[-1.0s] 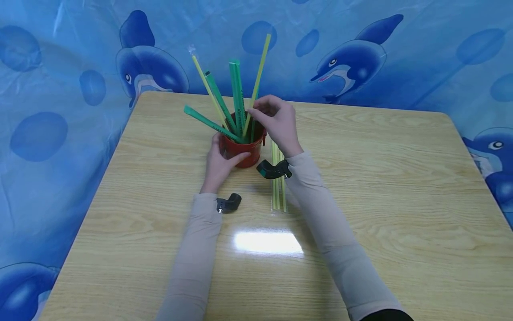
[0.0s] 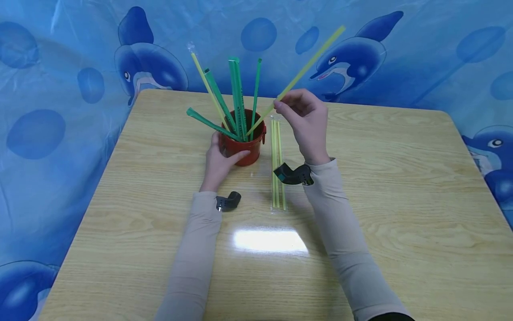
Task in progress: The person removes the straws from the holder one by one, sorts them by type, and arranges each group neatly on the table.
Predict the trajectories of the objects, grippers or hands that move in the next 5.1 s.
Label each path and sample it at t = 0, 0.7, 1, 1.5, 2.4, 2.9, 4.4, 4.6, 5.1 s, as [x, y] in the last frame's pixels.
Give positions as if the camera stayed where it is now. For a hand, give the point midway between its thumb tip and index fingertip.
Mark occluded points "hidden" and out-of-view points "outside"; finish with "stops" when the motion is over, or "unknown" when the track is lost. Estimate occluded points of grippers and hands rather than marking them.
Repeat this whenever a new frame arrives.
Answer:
yellow wrapped straw: [293, 83] [322, 86] [336, 88] [334, 94] [299, 146] [296, 156] [290, 162] stops
right hand: [281, 101] [304, 102] [317, 104] [323, 112] [302, 145] [300, 152] [295, 157] stops

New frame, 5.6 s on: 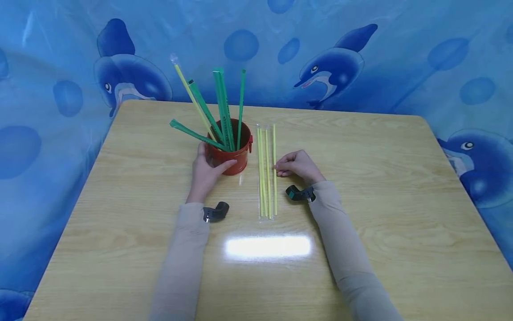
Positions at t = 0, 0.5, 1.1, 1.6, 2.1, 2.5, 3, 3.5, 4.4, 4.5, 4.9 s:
yellow wrapped straw: [275, 169] [275, 170] [273, 171] [275, 150] stops
yellow wrapped straw: [197, 107] [197, 107] [197, 107] [197, 107] [197, 107] [197, 107] [197, 107] [197, 110] [203, 102] [205, 102] [218, 100]
right hand: [280, 165] [280, 166] [280, 165] [277, 159] [263, 149] [241, 130] [217, 129] [216, 137] [218, 133] [220, 132] [225, 127]

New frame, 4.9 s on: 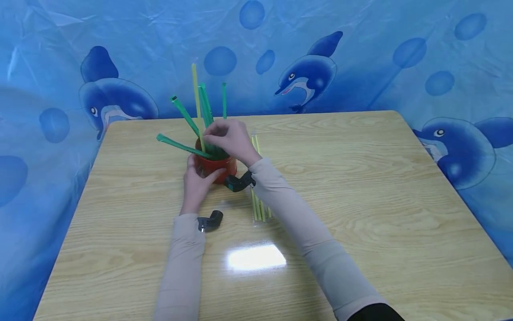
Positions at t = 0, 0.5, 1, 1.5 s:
yellow wrapped straw: [199, 111] [218, 95] [238, 85] [277, 88]
right hand: [207, 136] [218, 121] [230, 113] [261, 114]

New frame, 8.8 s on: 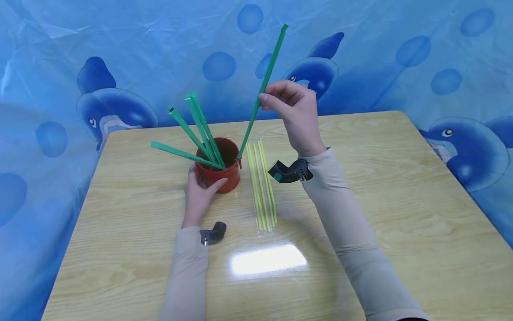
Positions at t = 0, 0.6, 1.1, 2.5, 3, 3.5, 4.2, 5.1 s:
green wrapped straw: [262, 92] [283, 109] [296, 131] [294, 170] [295, 173] [294, 174] [286, 169] [286, 169]
right hand: [265, 94] [292, 106] [306, 123] [299, 156] [298, 161] [297, 161] [297, 161] [217, 154]

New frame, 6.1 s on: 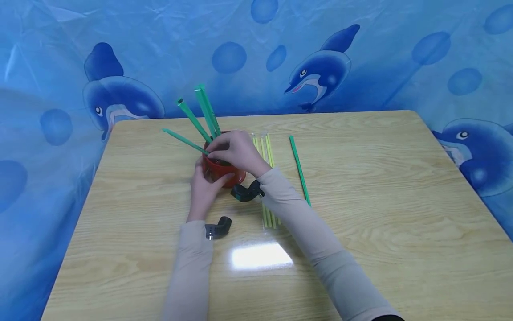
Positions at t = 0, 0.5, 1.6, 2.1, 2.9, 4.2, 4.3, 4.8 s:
green wrapped straw: [198, 148] [204, 133] [231, 113] [247, 109] [275, 103] [322, 154] [317, 161] [309, 174]
right hand: [211, 153] [217, 145] [237, 124] [251, 118] [277, 111] [328, 149] [323, 155] [314, 166]

